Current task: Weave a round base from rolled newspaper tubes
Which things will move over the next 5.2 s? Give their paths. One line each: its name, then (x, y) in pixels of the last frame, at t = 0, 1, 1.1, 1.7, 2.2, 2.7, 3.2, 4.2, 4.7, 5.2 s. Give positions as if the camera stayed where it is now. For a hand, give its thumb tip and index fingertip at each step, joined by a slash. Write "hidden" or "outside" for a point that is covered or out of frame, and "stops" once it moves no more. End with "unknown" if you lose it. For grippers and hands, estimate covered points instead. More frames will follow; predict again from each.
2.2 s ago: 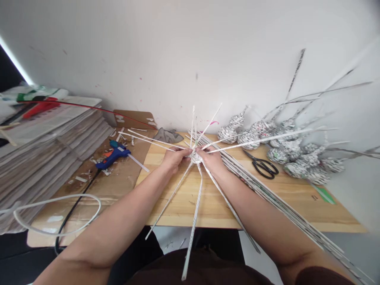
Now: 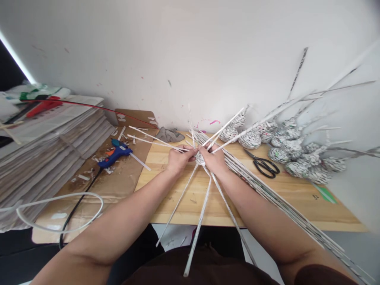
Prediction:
woven newspaper piece with spokes: (200, 158) (200, 159) (200, 158) (200, 157) (199, 157) (198, 157) (199, 159) (196, 157) (197, 159) (185, 142)
left hand: (200, 149)/(193, 149) (197, 151)/(197, 150) (197, 151)/(198, 150) (194, 146)/(193, 151) (198, 148)/(194, 148) (198, 149)/(194, 149) (199, 151)/(193, 150) (197, 148)/(191, 150) (200, 151)/(192, 153) (182, 137)/(178, 141)
right hand: (199, 145)/(202, 150) (197, 147)/(200, 149) (197, 147)/(199, 149) (199, 148)/(200, 148) (196, 148)/(197, 147) (197, 148)/(199, 151) (197, 151)/(199, 154) (197, 146)/(196, 149) (198, 145)/(197, 152) (194, 153)/(192, 143)

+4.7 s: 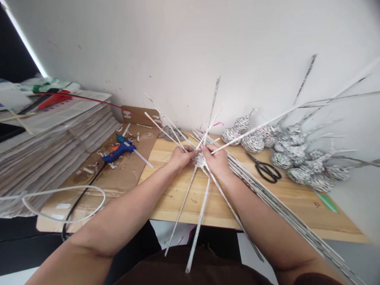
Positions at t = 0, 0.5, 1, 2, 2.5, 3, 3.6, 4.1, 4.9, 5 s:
woven newspaper piece with spokes: (200, 159) (188, 142) (199, 152) (204, 156) (201, 155) (200, 155) (201, 157) stops
left hand: (203, 151)/(195, 153) (186, 136)/(182, 140) (199, 145)/(193, 148) (199, 154)/(202, 154) (199, 148)/(197, 152) stops
right hand: (201, 146)/(200, 153) (197, 153)/(195, 144) (201, 145)/(198, 146) (201, 148)/(203, 147) (203, 144)/(204, 147) (201, 146)/(201, 147) (199, 148)/(201, 147) (201, 147)/(203, 150) stops

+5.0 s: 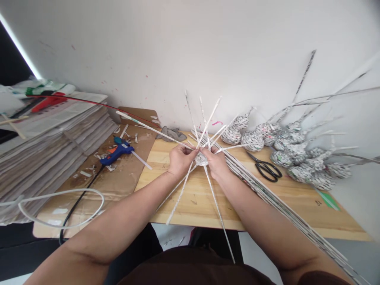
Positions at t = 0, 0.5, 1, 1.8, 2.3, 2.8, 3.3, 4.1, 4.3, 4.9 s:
left hand: (201, 149)/(196, 150) (200, 150)/(200, 151) (201, 149)/(196, 152) (201, 148)/(196, 153) (199, 148)/(197, 150) (201, 150)/(198, 151) (198, 146)/(194, 149) (200, 151)/(195, 150) (200, 151)/(192, 147) (193, 150)/(192, 143)

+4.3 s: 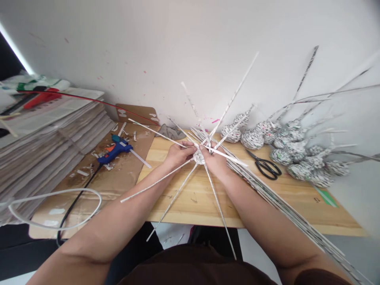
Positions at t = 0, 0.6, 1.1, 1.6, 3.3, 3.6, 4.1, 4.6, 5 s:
left hand: (200, 149)/(191, 145) (193, 148)/(192, 141) (201, 153)/(197, 149) (200, 152)/(195, 151) (199, 148)/(195, 152) (197, 146)/(194, 148) (198, 149)/(192, 148) (199, 150)/(195, 149) (200, 149)/(197, 151)
right hand: (201, 146)/(201, 148) (203, 144)/(202, 146) (197, 151)/(195, 150) (199, 144)/(202, 149) (202, 144)/(196, 143) (206, 139)/(204, 136) (195, 149)/(196, 149) (201, 144)/(200, 147) (200, 144)/(199, 151)

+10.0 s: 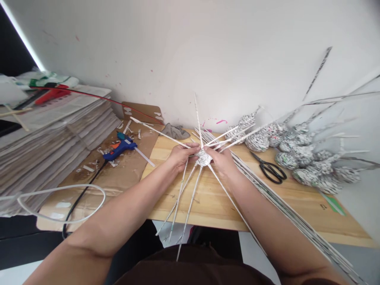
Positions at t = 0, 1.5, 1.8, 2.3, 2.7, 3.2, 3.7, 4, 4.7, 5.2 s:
woven newspaper piece with spokes: (204, 158) (203, 153) (200, 155) (201, 156) (201, 157) (202, 155) (199, 148) (198, 144) (208, 158) (206, 157)
left hand: (203, 149)/(200, 146) (203, 145)/(195, 146) (201, 146)/(194, 146) (200, 148)/(196, 147) (201, 148)/(198, 148) (205, 148)/(199, 148) (200, 139)/(193, 143) (195, 138)/(191, 138) (208, 150)/(200, 153) (205, 149)/(197, 151)
right hand: (203, 147)/(204, 148) (208, 144)/(207, 139) (205, 150)/(204, 151) (204, 149)/(205, 147) (204, 149)/(205, 150) (208, 146)/(206, 145) (215, 137)/(215, 131) (207, 149)/(202, 145) (206, 143)/(209, 149) (206, 145)/(205, 145)

